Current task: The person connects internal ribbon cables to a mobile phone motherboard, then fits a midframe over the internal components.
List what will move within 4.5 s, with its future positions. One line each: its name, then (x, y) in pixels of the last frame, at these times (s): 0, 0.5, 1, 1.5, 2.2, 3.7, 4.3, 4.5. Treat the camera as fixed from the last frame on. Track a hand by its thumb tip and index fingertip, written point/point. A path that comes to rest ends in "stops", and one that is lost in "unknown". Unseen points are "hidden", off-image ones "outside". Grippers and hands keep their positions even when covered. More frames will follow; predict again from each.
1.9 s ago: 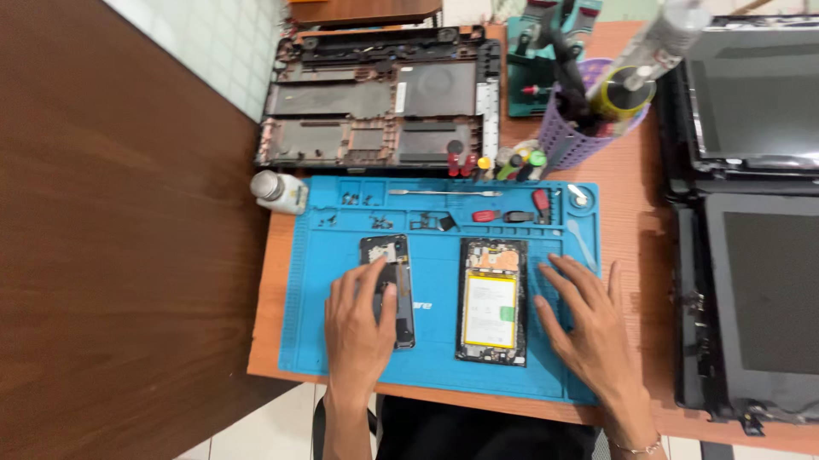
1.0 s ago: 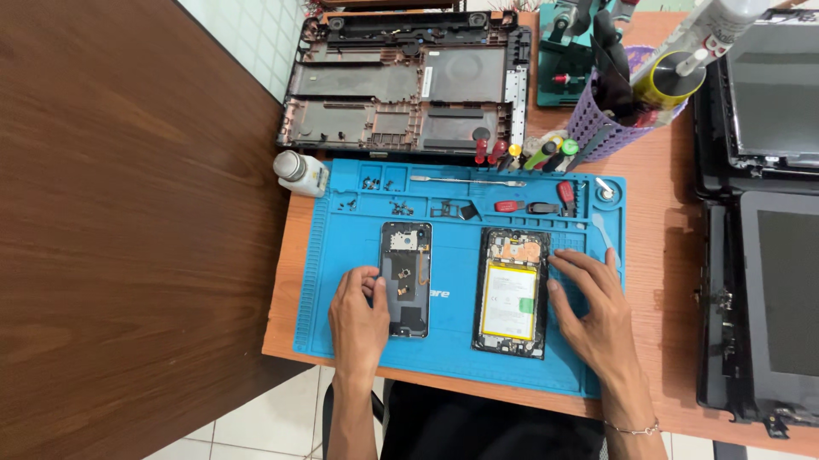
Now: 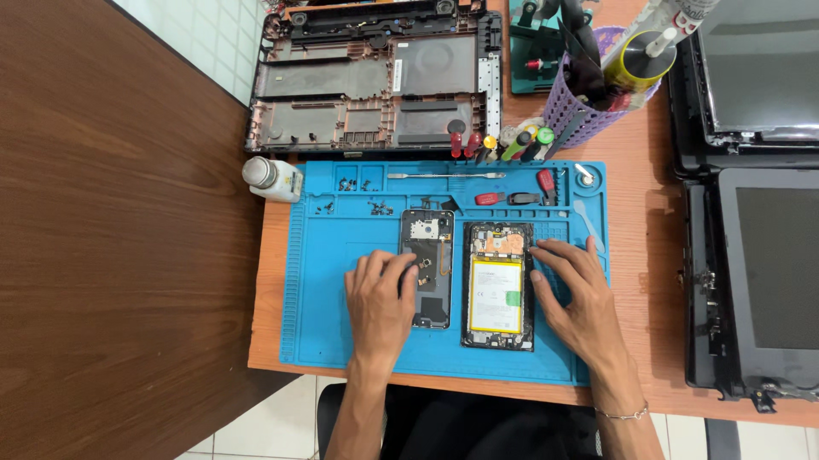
right hand: (535, 276)/(533, 251) (534, 275)/(533, 251) (509, 278)/(507, 250) (421, 282)/(425, 266) (429, 268)/(432, 261) (422, 263)/(429, 267) stops

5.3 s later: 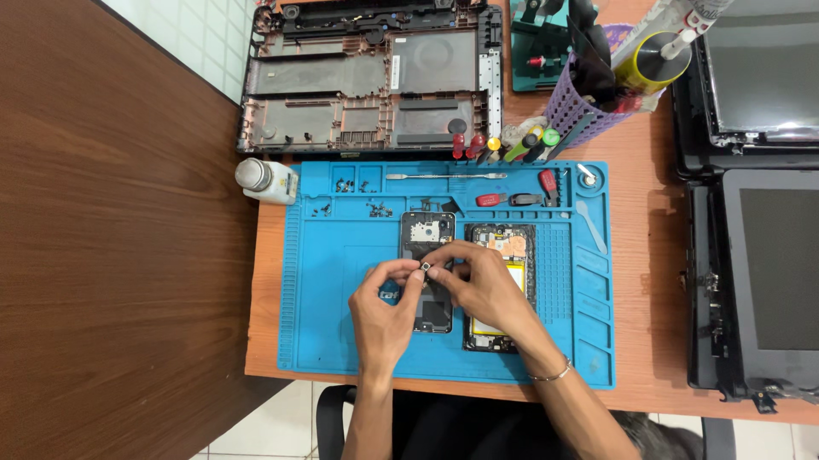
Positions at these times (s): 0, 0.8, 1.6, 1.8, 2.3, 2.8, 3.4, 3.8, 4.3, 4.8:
small camera module with ribbon connector: (425, 266) (445, 277) (449, 272) (448, 272) (451, 265) (448, 266) (447, 267) (446, 271) (449, 271) (459, 266)
left hand: (418, 273)/(415, 265) (439, 282)/(434, 278) (443, 271)/(436, 271) (441, 269)/(436, 270) (450, 272)/(442, 264) (445, 272)/(440, 267) (440, 270)/(439, 265) (441, 273)/(438, 272) (430, 268)/(425, 269) (457, 272)/(452, 272)
right hand: (429, 272)/(428, 267) (449, 285)/(445, 274) (453, 278)/(448, 269) (451, 280)/(446, 268) (456, 271)/(452, 261) (455, 272)/(450, 258) (456, 273)/(448, 258) (457, 276)/(447, 264) (455, 275)/(447, 262) (464, 273)/(457, 260)

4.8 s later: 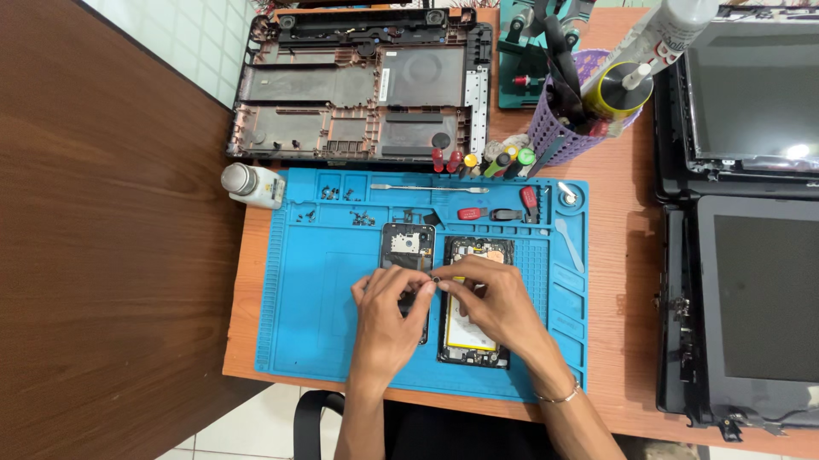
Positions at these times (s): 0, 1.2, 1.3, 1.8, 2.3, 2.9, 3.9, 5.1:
small camera module with ribbon connector: (435, 280) (485, 247) (486, 247) (479, 240) (475, 241) (470, 245) stops
left hand: (433, 286)/(428, 285) (483, 247)/(478, 252) (483, 247)/(478, 251) (474, 244)/(468, 249) (473, 248)/(468, 253) (461, 251)/(457, 254) (447, 265)/(459, 247) (448, 260)/(459, 247)
right hand: (440, 286)/(434, 273) (505, 254)/(507, 236) (505, 255)/(508, 235) (497, 250)/(494, 228) (488, 253)/(481, 234) (489, 253)/(484, 235) (478, 258)/(476, 246) (481, 261)/(475, 248)

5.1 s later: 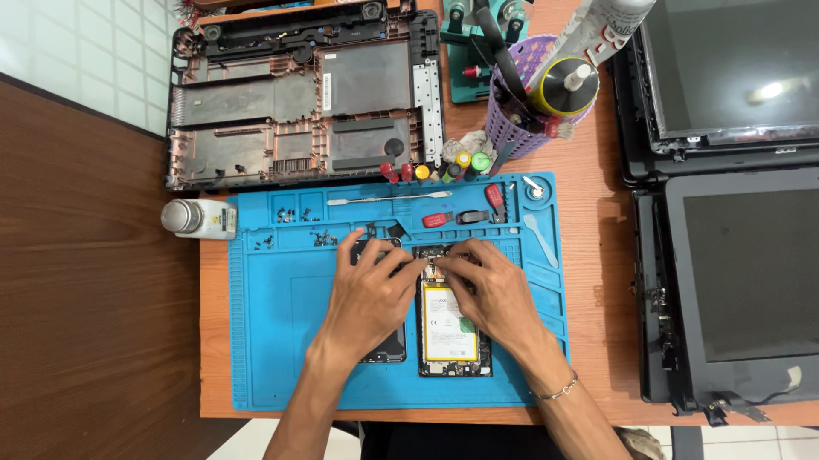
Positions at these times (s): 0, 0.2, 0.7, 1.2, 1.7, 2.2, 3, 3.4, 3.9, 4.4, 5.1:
small camera module with ribbon connector: hidden hidden hidden hidden hidden hidden (376, 316) (374, 319) (371, 324) (424, 303) (442, 296)
left hand: (412, 278)/(422, 264) (413, 279)/(421, 262) (419, 276)/(424, 261) (414, 283)/(423, 262) (411, 281)/(421, 264) (411, 284)/(422, 266) (369, 323)/(365, 315) (374, 328)/(367, 322) (370, 326)/(368, 325) (421, 312)/(414, 313) (438, 302)/(436, 304)
right hand: (446, 275)/(439, 263) (445, 275)/(439, 263) (445, 274)/(440, 262) (444, 271)/(443, 260) (445, 273)/(442, 263) (444, 277)/(439, 265) (436, 284)/(434, 272) (441, 282)/(438, 271) (443, 284)/(438, 269) (439, 306)/(430, 284) (450, 303)/(440, 286)

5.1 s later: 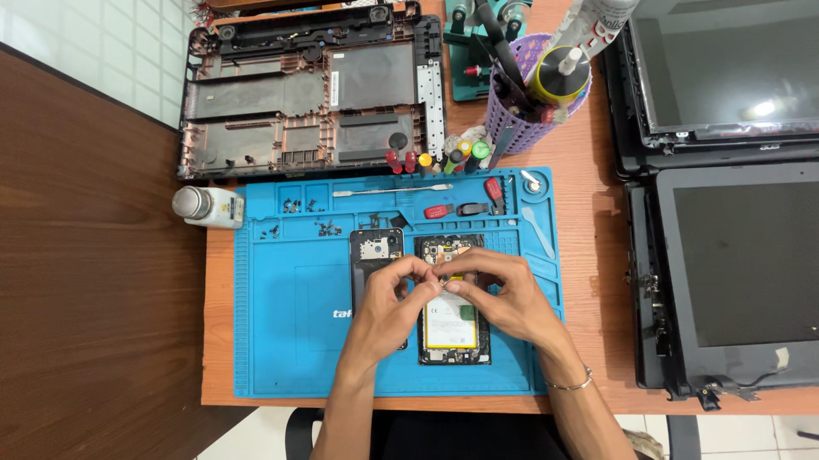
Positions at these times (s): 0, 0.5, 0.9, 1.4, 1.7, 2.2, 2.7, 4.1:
small camera module with ribbon connector: (440, 281) (432, 242) hidden hidden hidden hidden hidden hidden
left hand: (437, 287)/(435, 290) (432, 246)/(425, 245) (451, 249)/(444, 242) (450, 257)/(449, 245) (445, 260)/(453, 240) (440, 267)/(448, 247) stops
right hand: (448, 288)/(439, 271) (483, 247)/(487, 218) (474, 251)/(479, 228) (475, 251)/(478, 228) (474, 250)/(476, 236) stops

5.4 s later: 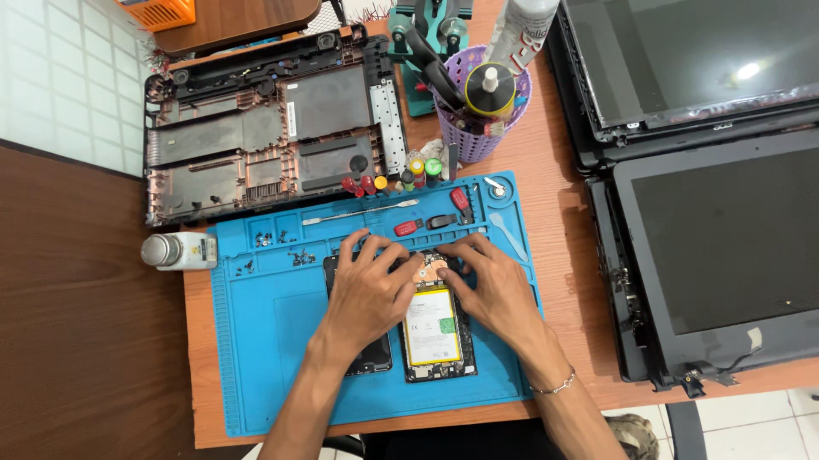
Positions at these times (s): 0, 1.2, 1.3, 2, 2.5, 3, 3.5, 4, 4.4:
dark grey phone midframe cover: (372, 354) (372, 354) (372, 354) (372, 354) (372, 354) (372, 354) (372, 354) (356, 316) (330, 310)
left hand: (411, 277)/(417, 261) (408, 286)/(418, 262) (408, 289)/(417, 265) (407, 289)/(416, 267) (407, 293)/(418, 266) (404, 296)/(415, 265) (345, 280)/(358, 260) (332, 322)/(326, 331) (307, 319)/(303, 327)
right hand: (440, 272)/(441, 250) (440, 272)/(441, 249) (440, 270)/(441, 249) (437, 284)/(438, 251) (437, 286)/(439, 248) (437, 287)/(439, 243) (435, 286)/(437, 264) (425, 284)/(427, 270) (372, 319)/(372, 293)

